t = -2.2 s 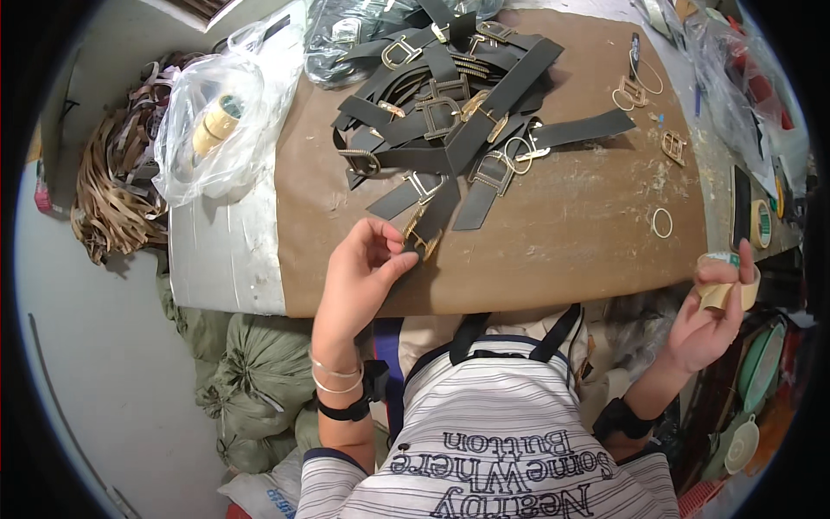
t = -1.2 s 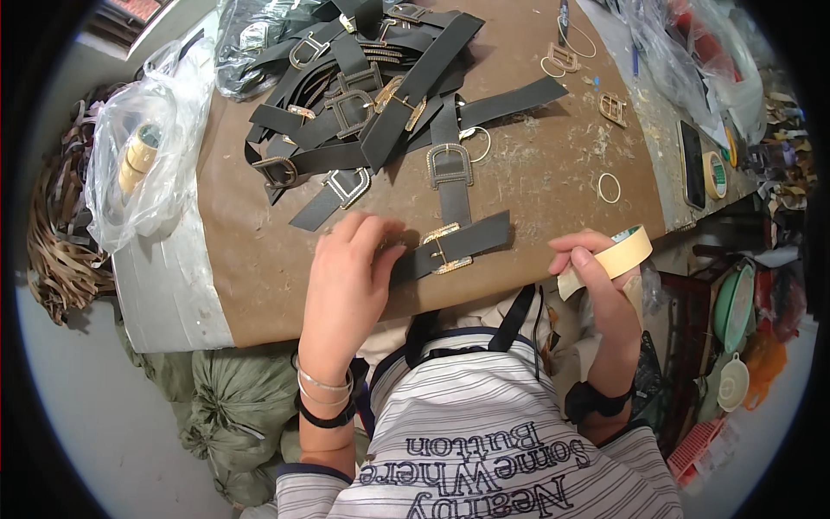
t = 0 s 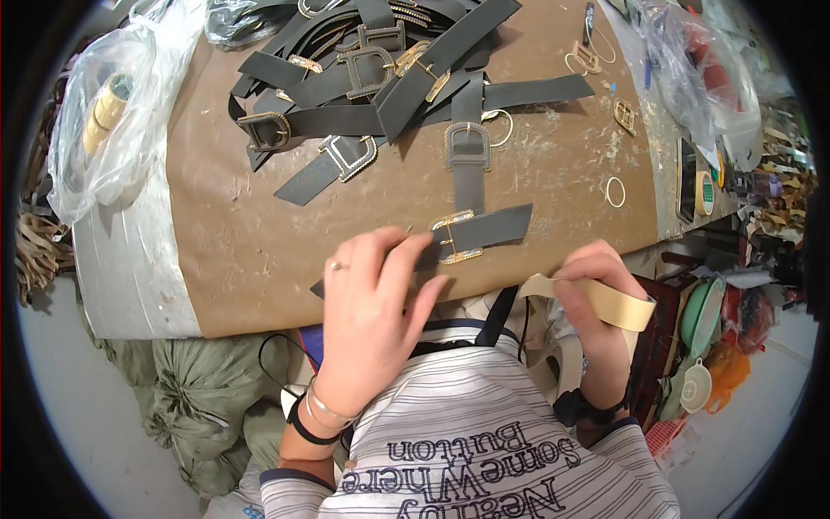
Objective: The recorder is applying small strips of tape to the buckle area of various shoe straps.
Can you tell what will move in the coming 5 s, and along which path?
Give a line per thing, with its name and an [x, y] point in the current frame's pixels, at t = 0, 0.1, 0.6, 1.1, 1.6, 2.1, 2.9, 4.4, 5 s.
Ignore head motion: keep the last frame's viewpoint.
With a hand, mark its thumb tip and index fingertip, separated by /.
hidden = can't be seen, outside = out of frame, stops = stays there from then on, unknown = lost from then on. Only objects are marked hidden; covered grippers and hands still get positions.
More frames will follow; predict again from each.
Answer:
roll of beige masking tape: [615, 304] [604, 301] [597, 287] [609, 261] [603, 240] [601, 240] [599, 247] [547, 238] [549, 248]
black shoe strap with metal buckle: [455, 237] [457, 238] [463, 230] [467, 237] [468, 244] [470, 240] [472, 249] [455, 247] [460, 238]
left hand: [430, 281]/[425, 244] [441, 277]/[435, 225] [447, 263]/[437, 215] [449, 270]/[436, 227] [454, 272]/[439, 232] [453, 268]/[440, 229] [454, 276]/[439, 236] [457, 330]/[475, 317] [455, 308]/[462, 275]
right hand: [553, 291]/[562, 279] [544, 288]/[552, 276] [541, 270]/[544, 267] [566, 231]/[569, 230] [566, 208]/[572, 210] [565, 207]/[570, 209] [563, 210]/[568, 212] [474, 239]/[472, 232] [483, 242]/[487, 231]

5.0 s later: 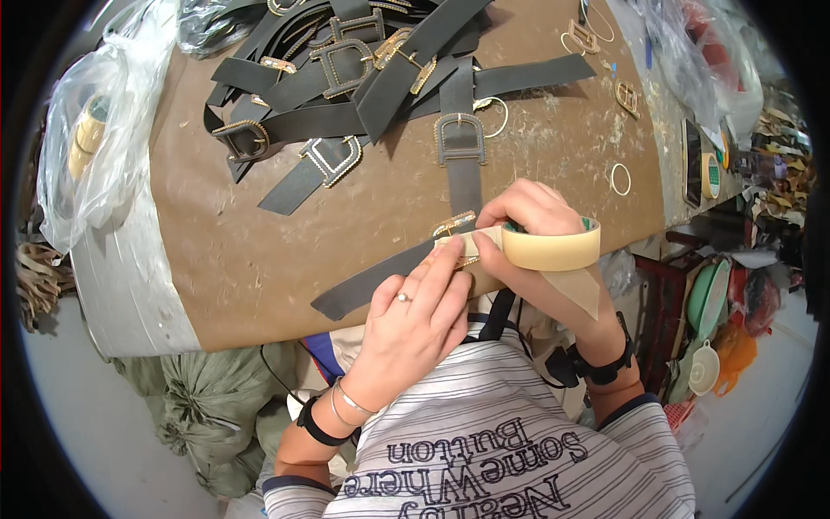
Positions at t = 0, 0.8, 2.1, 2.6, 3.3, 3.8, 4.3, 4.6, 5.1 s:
roll of beige masking tape: [552, 245] [542, 259] [612, 255] [611, 232] [634, 250] [639, 295] [545, 224] [535, 236] [549, 218]
black shoe strap with metal buckle: [456, 240] [456, 242] [455, 248] [304, 244] [152, 241] stops
black shoe strap with metal buckle: [410, 61] [410, 61] [410, 61] [410, 61] [456, 66] [460, 222] [460, 235] stops
left hand: [456, 308]/[462, 275] [445, 239]/[441, 235] [433, 252]/[410, 235] [154, 188]/[134, 172] [401, 47]/[410, 41] [434, 238]/[417, 233] [445, 303]/[460, 286] [442, 294]/[457, 272] [446, 290]/[460, 261]
right hand: [481, 241]/[486, 229] [475, 238]/[482, 234] [562, 232]/[563, 229] [571, 218]/[567, 178] [600, 240]/[598, 218] [589, 286]/[587, 253] [471, 226]/[462, 211] [463, 234]/[468, 222] [496, 224]/[502, 215]

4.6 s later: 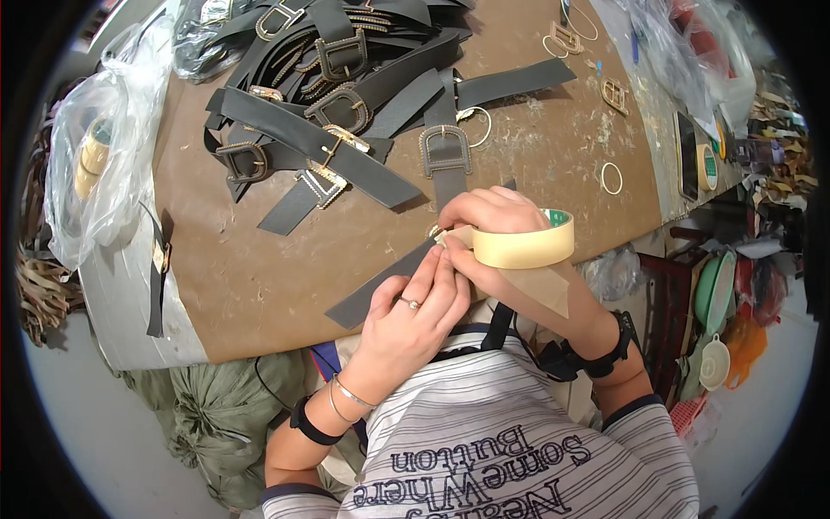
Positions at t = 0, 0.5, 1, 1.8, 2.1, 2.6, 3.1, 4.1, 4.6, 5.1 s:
roll of beige masking tape: [524, 241] [537, 223] [540, 244] [623, 255] [588, 252] [638, 294] [543, 252] [541, 267] [573, 307] [608, 251]
black shoe strap with metal buckle: [450, 244] [453, 238] [457, 236] [218, 274] [195, 268] [164, 259] stops
black shoe strap with metal buckle: [336, 153] [336, 153] [336, 153] [336, 153] [336, 153] [462, 253] [454, 262] [457, 256] [457, 253] [199, 293]
left hand: [438, 302]/[451, 280] [442, 298]/[454, 269] [451, 231]/[443, 231] [231, 274]/[204, 265] [223, 206]/[211, 162] [419, 288]/[417, 251] [433, 319]/[438, 305] [450, 267]/[445, 257] [463, 250]/[440, 232] [208, 280]/[174, 267]
right hand: [453, 243]/[458, 231] [486, 231]/[491, 222] [478, 237]/[482, 232] [599, 244]/[590, 222] [540, 256]/[535, 196] [598, 290]/[606, 264] [466, 258]/[463, 241] [480, 253]/[485, 245] [513, 280]/[522, 269] [587, 238]/[579, 223]

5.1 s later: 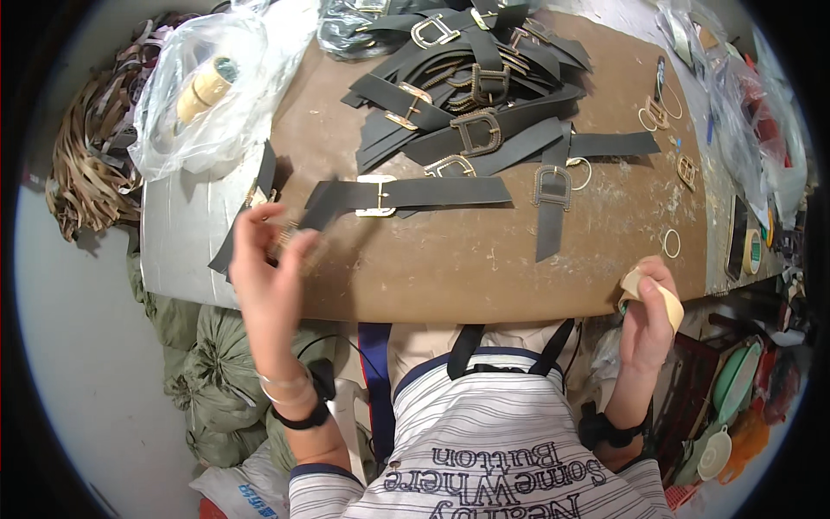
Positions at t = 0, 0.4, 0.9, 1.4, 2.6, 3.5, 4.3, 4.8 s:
roll of beige masking tape: [659, 301] [636, 308] [667, 318] [629, 290] [592, 313] [582, 364] [635, 316] [680, 318]
black shoe strap with metal buckle: [296, 243] [280, 213] [280, 213] [280, 213] [280, 213] [280, 213] hidden hidden
black shoe strap with metal buckle: [376, 196] [386, 200] [537, 274] [518, 285] [522, 283] [510, 280] [281, 210] [281, 210]
black shoe strap with metal buckle: [450, 169] [450, 169] [450, 169] [450, 169] [450, 169] [450, 169] [456, 174] [560, 259]
left hand: [310, 234]/[278, 211] [399, 216]/[416, 179] [469, 312]/[498, 294] [475, 328]/[489, 309] [493, 330]/[507, 298] [515, 275]/[504, 259] [449, 181]/[426, 163] [532, 251]/[569, 224]
right hand: [644, 286]/[640, 273] [602, 295]/[602, 253] [635, 304]/[637, 283] [560, 285]/[557, 274] [540, 296]/[551, 275] [535, 343]/[538, 341] [601, 296]/[595, 288] [660, 294]/[665, 264]

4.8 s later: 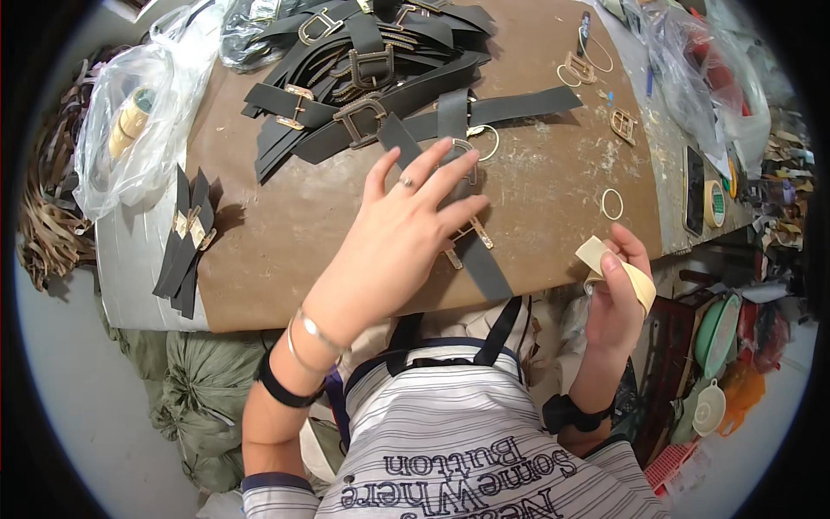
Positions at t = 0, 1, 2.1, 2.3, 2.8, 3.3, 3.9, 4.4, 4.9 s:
roll of beige masking tape: [632, 284] [525, 274] [527, 302] [556, 344] [581, 281] [574, 266] [577, 263] [605, 280] [590, 286]
black shoe strap with metal buckle: [466, 239] [440, 265] [449, 259] [452, 261] [456, 264] [434, 261] [306, 250] [221, 242] [221, 242]
black shoe strap with metal buckle: hidden hidden hidden hidden hidden hidden hidden [450, 183] [433, 212]
black shoe strap with metal buckle: [362, 121] [362, 121] [362, 121] [362, 121] [362, 121] [362, 121] [362, 121] [452, 147] [446, 191]
left hand: [439, 234]/[474, 199] [426, 317]/[440, 295] [440, 299]/[451, 257] [455, 297]/[464, 253] [451, 283]/[438, 259] [443, 279]/[423, 245] [275, 174]/[258, 148] [404, 187]/[422, 185] [401, 230]/[411, 185]
right hand: [603, 260]/[605, 227] [457, 263]/[456, 250] [468, 288]/[466, 277] [497, 314]/[497, 303] [548, 270]/[532, 244] [542, 264]/[539, 220] [536, 257]/[533, 230] [571, 268]/[572, 247] [550, 275]/[549, 252]

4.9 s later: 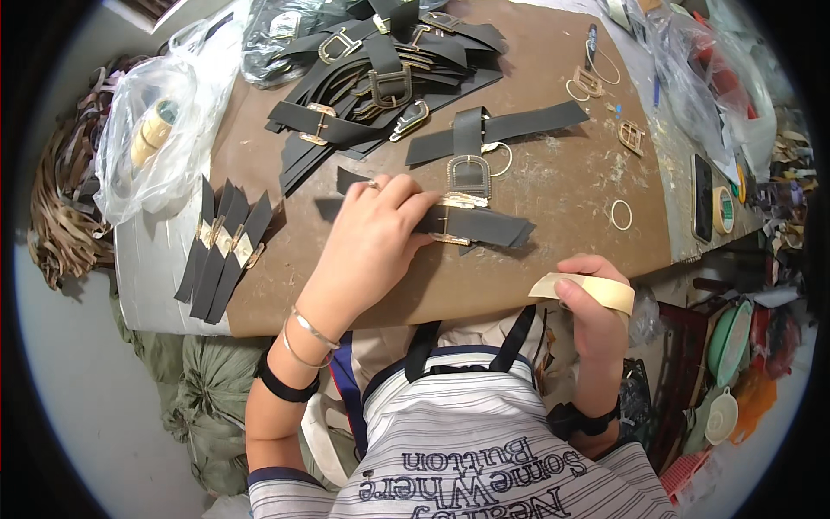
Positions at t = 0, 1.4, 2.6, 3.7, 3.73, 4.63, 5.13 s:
roll of beige masking tape: [599, 293] [548, 295] [622, 312] [548, 282] [546, 278] [544, 279] [584, 324]
black shoe strap with metal buckle: [451, 223] [470, 283] [479, 296] [248, 244] stops
black shoe strap with metal buckle: [463, 204] [465, 217] [465, 217] [465, 265] stops
left hand: [421, 240]/[431, 198] [455, 327]/[467, 292] [483, 312]/[467, 292] [446, 314]/[451, 291] [447, 317]/[453, 297] [473, 314]/[473, 268] [475, 306]/[473, 255]
right hand: [561, 283]/[560, 262] [493, 282]/[501, 277] [592, 285]/[598, 275] [487, 274]/[480, 240] [484, 271]/[477, 238] [487, 266]/[495, 258] [534, 290]/[539, 280]

